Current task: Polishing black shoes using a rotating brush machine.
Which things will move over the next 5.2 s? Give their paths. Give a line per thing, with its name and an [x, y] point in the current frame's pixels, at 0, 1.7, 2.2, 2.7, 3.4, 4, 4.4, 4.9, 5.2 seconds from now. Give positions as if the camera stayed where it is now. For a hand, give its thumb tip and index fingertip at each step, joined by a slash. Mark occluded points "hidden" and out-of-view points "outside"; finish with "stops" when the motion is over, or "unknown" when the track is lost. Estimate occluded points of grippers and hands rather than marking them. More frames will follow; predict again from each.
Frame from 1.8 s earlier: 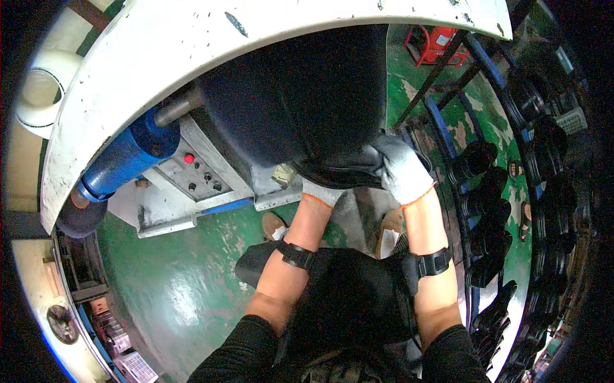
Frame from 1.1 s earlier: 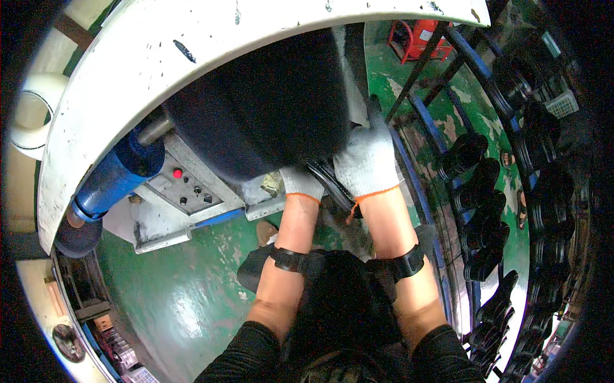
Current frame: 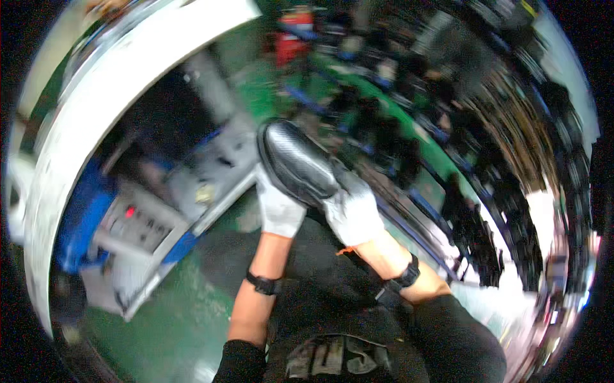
black leather slip-on shoe: [301, 168] [480, 209] hidden hidden hidden hidden hidden hidden hidden
black leather slip-on shoe: hidden [428, 223] [264, 209] [235, 187] [216, 184] [200, 177] [212, 188] [217, 197] [213, 183]
left hand: [274, 171]/[285, 152] [343, 164]/[350, 164] [235, 187]/[253, 170] [196, 176]/[208, 158] [168, 166]/[180, 153] [169, 171]/[179, 159] [172, 173]/[188, 161] [175, 176]/[187, 165] [182, 172]/[196, 155]
right hand: [333, 187]/[329, 170] [421, 242]/[418, 235] [295, 265]/[293, 252] [233, 158]/[220, 164] [214, 143]/[202, 140] [211, 157]/[210, 155] [212, 155]/[213, 156] [211, 147]/[207, 146] [227, 140]/[219, 127]

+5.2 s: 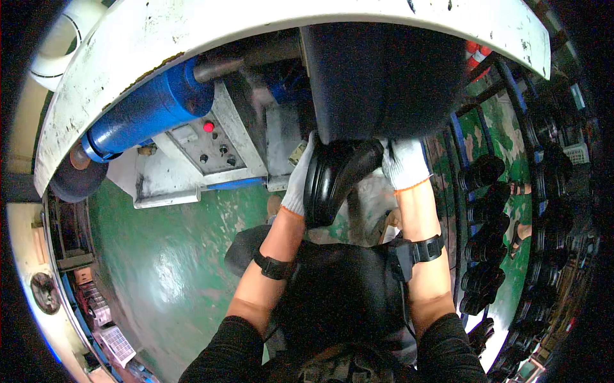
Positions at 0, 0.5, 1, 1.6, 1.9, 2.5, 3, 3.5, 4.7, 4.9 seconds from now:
black leather slip-on shoe: [338, 174] [360, 162] [345, 161] [311, 156] [342, 168] [377, 190] [363, 178] [351, 156] [361, 162] [361, 157]
left hand: [316, 139]/[343, 131] [348, 142]/[358, 132] [293, 116]/[316, 98] [266, 117]/[289, 96] [296, 132]/[328, 115] [335, 131]/[364, 125] [320, 126]/[337, 118] [321, 132]/[336, 123] [375, 160]/[369, 142] [338, 136]/[349, 119]
right hand: [382, 138]/[383, 116] [398, 147]/[394, 141] [369, 158]/[362, 148] [331, 142]/[329, 127] [373, 144]/[347, 134] [412, 162]/[395, 146] [399, 145]/[384, 133] [394, 139]/[387, 140] [400, 139]/[396, 123] [395, 144]/[388, 140]

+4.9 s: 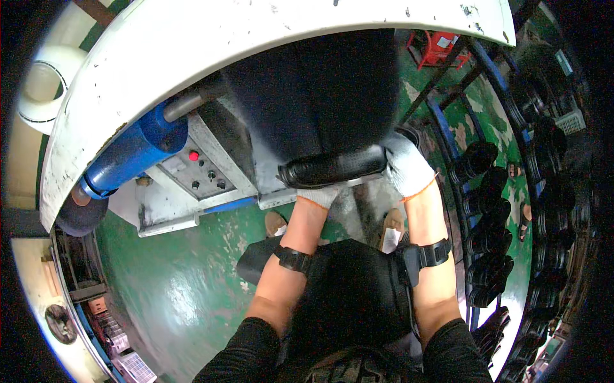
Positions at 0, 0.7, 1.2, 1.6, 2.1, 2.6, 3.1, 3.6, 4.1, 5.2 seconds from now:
black leather slip-on shoe: [343, 165] [356, 173] [356, 176] [352, 165] [400, 230] [494, 312] [489, 296] [489, 296] hidden hidden
black leather slip-on shoe: hidden hidden hidden hidden hidden [496, 345] [486, 328] [450, 329] [399, 299] [315, 192]
left hand: [320, 147]/[330, 128] [311, 137]/[326, 121] [309, 137]/[327, 121] [315, 143]/[341, 130] [358, 185]/[426, 189] [438, 256]/[443, 250] [450, 262]/[448, 251] [441, 259]/[443, 252] [374, 229]/[405, 218] [265, 128]/[292, 118]
right hand: [372, 148]/[364, 145] [368, 138]/[366, 123] [409, 111]/[417, 101] [382, 134]/[353, 119] [423, 262]/[412, 236] [493, 322]/[503, 308] [488, 311]/[498, 310] [450, 333]/[455, 328] [390, 334]/[398, 325] [358, 133]/[340, 129]

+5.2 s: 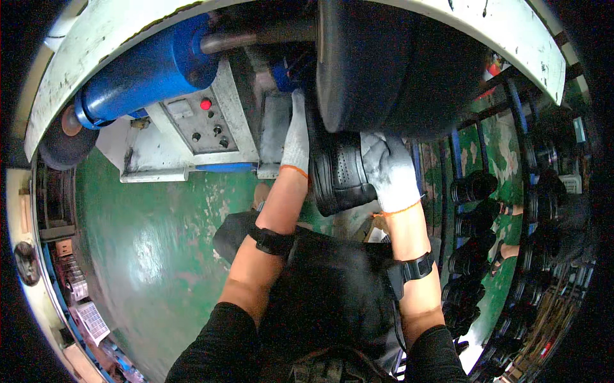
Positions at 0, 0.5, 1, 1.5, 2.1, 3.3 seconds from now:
black leather slip-on shoe: [340, 172] [340, 156] [329, 159] [336, 182] [345, 151] [336, 153]
left hand: [298, 93]/[325, 93] [301, 98]/[325, 97] [297, 100]/[324, 102] [310, 98]/[330, 106] [355, 145]/[359, 118] [296, 94]/[329, 83]
right hand: [391, 128]/[378, 118] [387, 128]/[394, 113] [370, 143]/[372, 129] [377, 135]/[373, 118] [401, 126]/[399, 109] [370, 130]/[374, 131]

